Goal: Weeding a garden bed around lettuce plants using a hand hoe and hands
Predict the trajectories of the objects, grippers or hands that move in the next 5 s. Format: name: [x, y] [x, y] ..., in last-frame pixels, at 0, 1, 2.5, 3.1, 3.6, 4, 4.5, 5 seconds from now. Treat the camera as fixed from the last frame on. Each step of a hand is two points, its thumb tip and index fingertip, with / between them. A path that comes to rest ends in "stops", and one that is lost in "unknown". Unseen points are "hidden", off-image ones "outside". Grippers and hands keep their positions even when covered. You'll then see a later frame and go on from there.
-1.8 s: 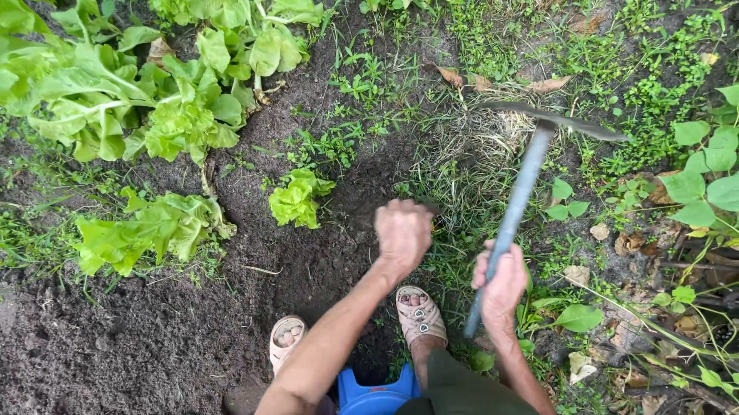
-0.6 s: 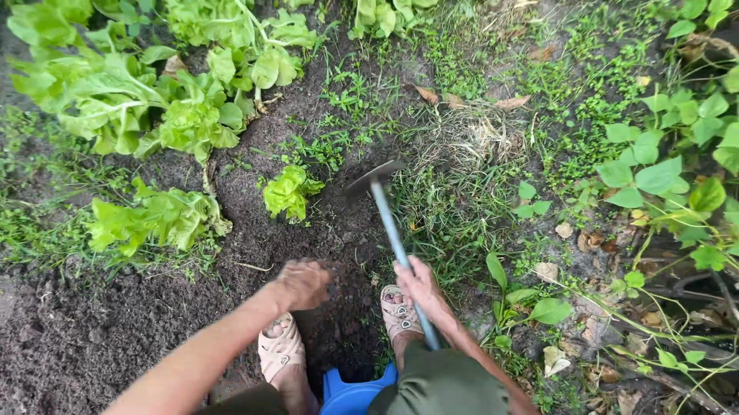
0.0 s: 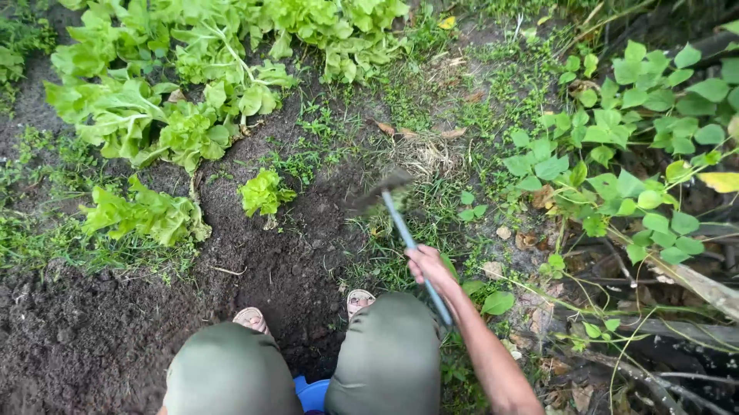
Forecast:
hand hoe with grey metal handle: [403, 231] [438, 165] [439, 125] [369, 176] [454, 80] [369, 183] [400, 157] [399, 159]
left hand: [250, 314]/[251, 305] [317, 270]/[311, 263] [323, 207]/[320, 203] [325, 220]/[323, 215] [321, 224]/[321, 218] [328, 215]/[324, 214] [332, 162]/[338, 155] [351, 156]/[352, 159]
right hand: [408, 250]/[406, 252] [446, 214]/[439, 217] [422, 165]/[417, 166] [363, 199]/[366, 209] [419, 130]/[413, 136] [366, 213]/[366, 226] [390, 186]/[385, 199] [389, 187]/[383, 199]

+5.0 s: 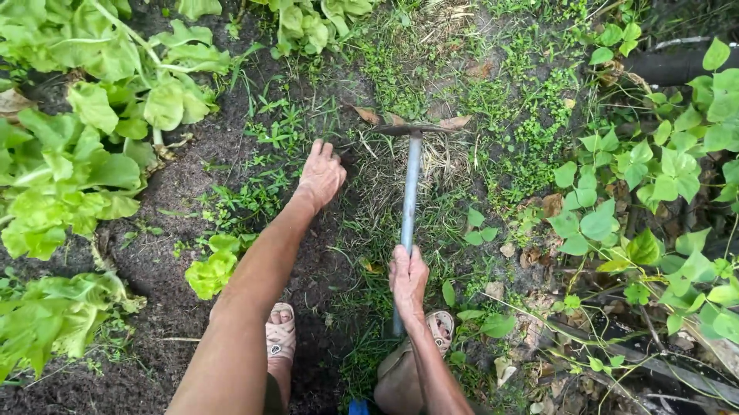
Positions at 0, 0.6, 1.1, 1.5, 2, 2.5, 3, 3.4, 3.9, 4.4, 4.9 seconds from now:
hand hoe with grey metal handle: [410, 202] [411, 198] [427, 190] [458, 172] [349, 196] [414, 172] [352, 207] [402, 194] [394, 192] [393, 186] [463, 167]
left hand: [332, 174]/[332, 174] [344, 206]/[346, 207] [321, 216]/[321, 211] [285, 178]/[283, 168] [295, 174]/[294, 163] [284, 165]/[291, 155] [299, 175]/[303, 163] [320, 172]/[323, 162] [289, 146]/[294, 162] [353, 292]/[358, 272] [269, 232]/[267, 221]
right hand: [400, 245]/[392, 258] [403, 243]/[396, 255] [397, 242]/[386, 249] [425, 223]/[415, 232] [344, 228]/[344, 241] [373, 210]/[367, 222] [350, 241]/[349, 255] [390, 236]/[383, 249] [383, 237]/[378, 251] [383, 230]/[378, 243] [434, 218]/[425, 229]

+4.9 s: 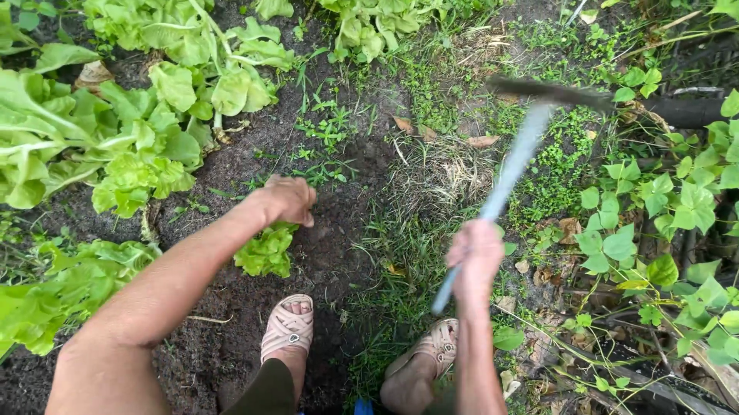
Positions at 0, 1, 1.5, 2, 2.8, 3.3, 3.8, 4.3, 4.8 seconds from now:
hand hoe with grey metal handle: [506, 179] [381, 203] [406, 209] [453, 197] [429, 179] [359, 213] [438, 178] [463, 185] [429, 196]
left hand: [310, 223]/[307, 212] [328, 162]/[349, 148] [320, 147]/[322, 150] [365, 171]/[358, 169] [312, 165]/[311, 165] [317, 167]/[316, 163] [326, 164]/[325, 162] [387, 199]/[395, 183] [329, 176]/[329, 174]
right hand: [474, 223]/[464, 232] [374, 235]/[371, 249] [395, 244]/[390, 256] [429, 239]/[420, 249] [386, 212]/[380, 221] [351, 244]/[352, 259] [413, 216]/[405, 229] [433, 232]/[423, 242] [410, 244]/[404, 252]

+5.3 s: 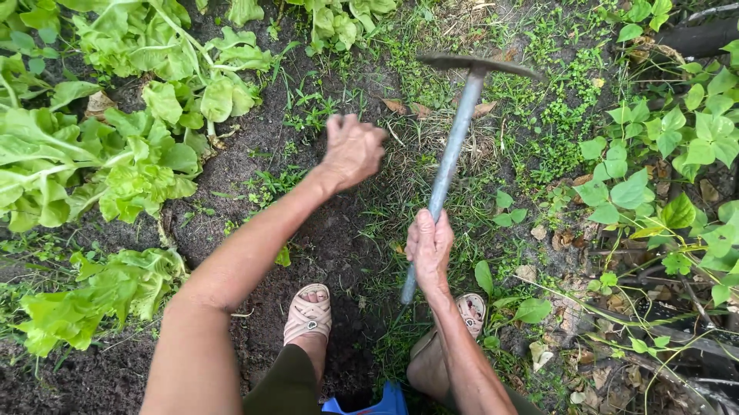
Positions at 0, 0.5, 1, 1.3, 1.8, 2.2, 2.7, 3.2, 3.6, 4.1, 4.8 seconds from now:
hand hoe with grey metal handle: [450, 156] [393, 218] [337, 221] [338, 224] [386, 182] [388, 173] [371, 123] [366, 132] [418, 128] [426, 135] [427, 136]
left hand: [376, 158]/[377, 149] [298, 207]/[319, 182] [268, 188]/[276, 192] [287, 208]/[286, 189] [283, 197]/[285, 196] [291, 183]/[292, 183] [318, 196]/[324, 184] [288, 166]/[288, 143] [317, 196]/[329, 192] [363, 186]/[369, 169] [339, 207]/[347, 193]
right hand: [424, 212]/[414, 219] [391, 252]/[386, 264] [346, 247]/[344, 257] [338, 265]/[341, 276] [374, 230]/[371, 241] [379, 224]/[374, 233] [369, 187]/[365, 194] [367, 198]/[366, 202] [399, 202]/[396, 208] [400, 207]/[395, 214] [398, 212]/[393, 218]

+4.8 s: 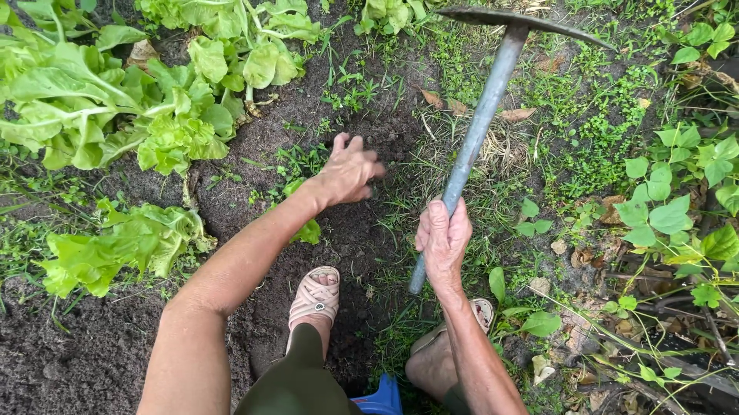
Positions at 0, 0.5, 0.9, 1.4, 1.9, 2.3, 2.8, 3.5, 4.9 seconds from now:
hand hoe with grey metal handle: [478, 127] [478, 135] [447, 151] [367, 206] [378, 199] [396, 186] [337, 205] [399, 178] [412, 179]
left hand: [367, 191]/[378, 178] [392, 145]/[402, 132] [309, 156]/[310, 145] [306, 172]/[309, 152] [306, 141]/[279, 122] [266, 137]/[270, 129] [297, 173]/[291, 160] [322, 162]/[326, 148] [319, 174]/[322, 173]
right hand: [436, 202]/[429, 208] [436, 205]/[429, 211] [420, 217]/[414, 224] [364, 247]/[364, 256] [371, 240]/[368, 248] [358, 229]/[354, 236] [335, 247]/[336, 257] [379, 232]/[374, 238] [387, 241]/[382, 246]

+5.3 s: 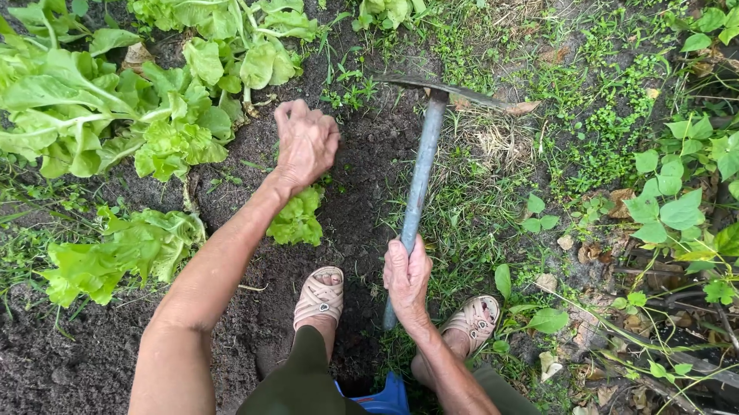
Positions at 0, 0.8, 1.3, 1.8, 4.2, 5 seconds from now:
hand hoe with grey metal handle: [420, 179] [408, 189] [433, 182] [397, 191] [344, 213] [344, 210]
left hand: [337, 141]/[335, 144] [312, 179]/[310, 174] [407, 172]/[412, 147] [307, 177]/[310, 159] [293, 172]/[290, 172] [314, 172]/[312, 172]
right hand: [396, 244]/[391, 249] [387, 251]/[389, 260] [402, 251]/[402, 256] [385, 248]/[379, 253] [354, 258]/[359, 268] [349, 259]/[357, 267]

